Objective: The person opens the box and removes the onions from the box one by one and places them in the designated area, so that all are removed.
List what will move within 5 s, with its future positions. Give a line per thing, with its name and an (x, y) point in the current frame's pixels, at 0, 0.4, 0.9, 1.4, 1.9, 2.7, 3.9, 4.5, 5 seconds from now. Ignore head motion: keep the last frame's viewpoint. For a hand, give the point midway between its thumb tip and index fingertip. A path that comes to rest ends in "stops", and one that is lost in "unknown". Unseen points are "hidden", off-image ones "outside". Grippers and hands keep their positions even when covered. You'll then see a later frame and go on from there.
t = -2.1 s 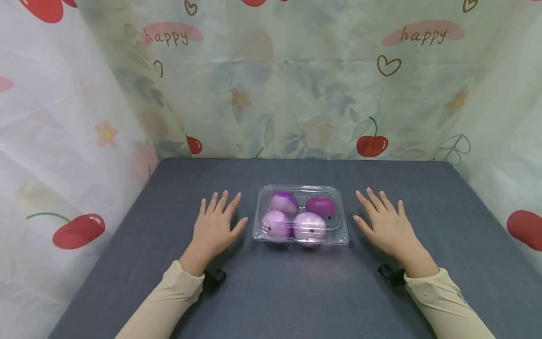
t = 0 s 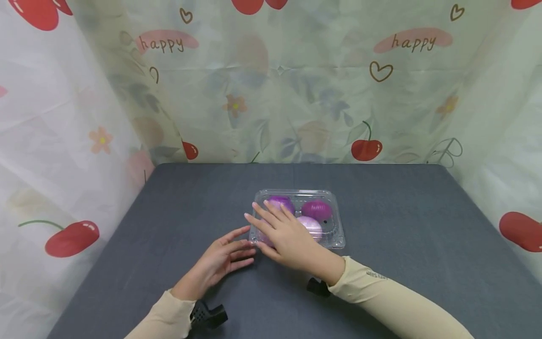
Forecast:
right hand: (253, 227) (248, 234) (250, 235) (251, 235) (253, 233) (253, 231) (318, 228) (321, 226) (322, 216)

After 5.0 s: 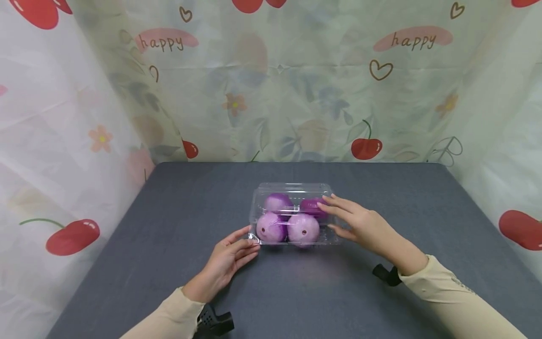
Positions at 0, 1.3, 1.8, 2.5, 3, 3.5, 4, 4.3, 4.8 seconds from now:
right hand: (322, 215) (324, 178) (323, 185) (327, 178) (330, 163) (316, 189) (312, 205) stops

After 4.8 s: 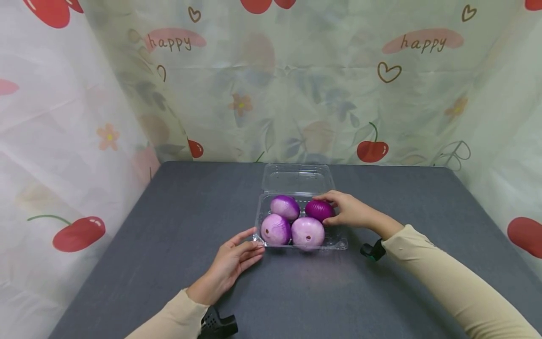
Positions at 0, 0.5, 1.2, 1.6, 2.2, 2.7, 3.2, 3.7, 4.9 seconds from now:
small dark magenta onion: (319, 211) (326, 201) (349, 181) (356, 180) (361, 184) (358, 189) (358, 193) stops
right hand: (317, 209) (325, 199) (349, 174) (359, 173) (359, 178) (354, 182) (353, 188) stops

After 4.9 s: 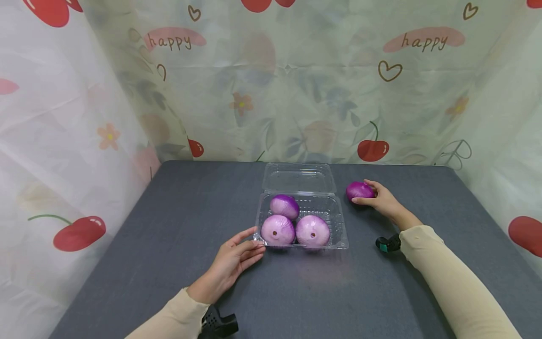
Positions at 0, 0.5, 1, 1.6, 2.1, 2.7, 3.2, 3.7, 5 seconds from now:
large pale and purple onion: (313, 232) (313, 232) (313, 232) (313, 232) (313, 232) (313, 232) (313, 232) (312, 232) (315, 210)
right hand: (355, 188) (355, 189) (355, 189) (356, 189) (358, 186) (354, 166) (315, 206) (305, 223) (310, 207)

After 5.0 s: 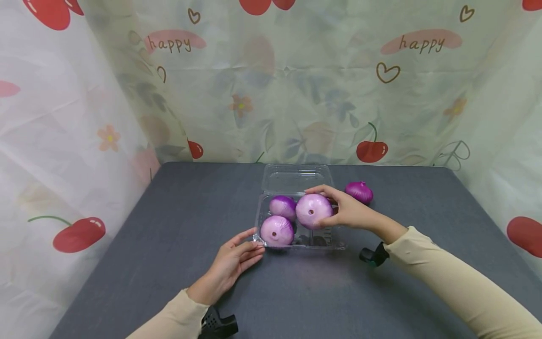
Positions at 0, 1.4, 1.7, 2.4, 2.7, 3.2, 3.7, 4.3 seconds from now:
large pale and purple onion: (314, 211) (372, 182) (376, 185) (385, 186) (393, 189) (404, 185) (400, 183) (395, 186)
right hand: (309, 207) (364, 174) (369, 177) (385, 179) (390, 180) (397, 174) (397, 169) (387, 178)

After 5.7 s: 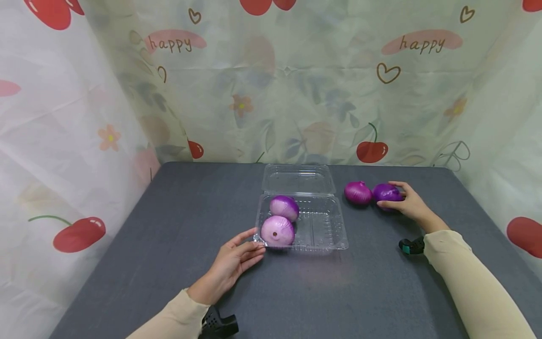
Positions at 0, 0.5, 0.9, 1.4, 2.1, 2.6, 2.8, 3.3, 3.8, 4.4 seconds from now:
right hand: (380, 190) (379, 191) (379, 190) (380, 190) (386, 180) (361, 160) (340, 167) (301, 194) (291, 204) (285, 203)

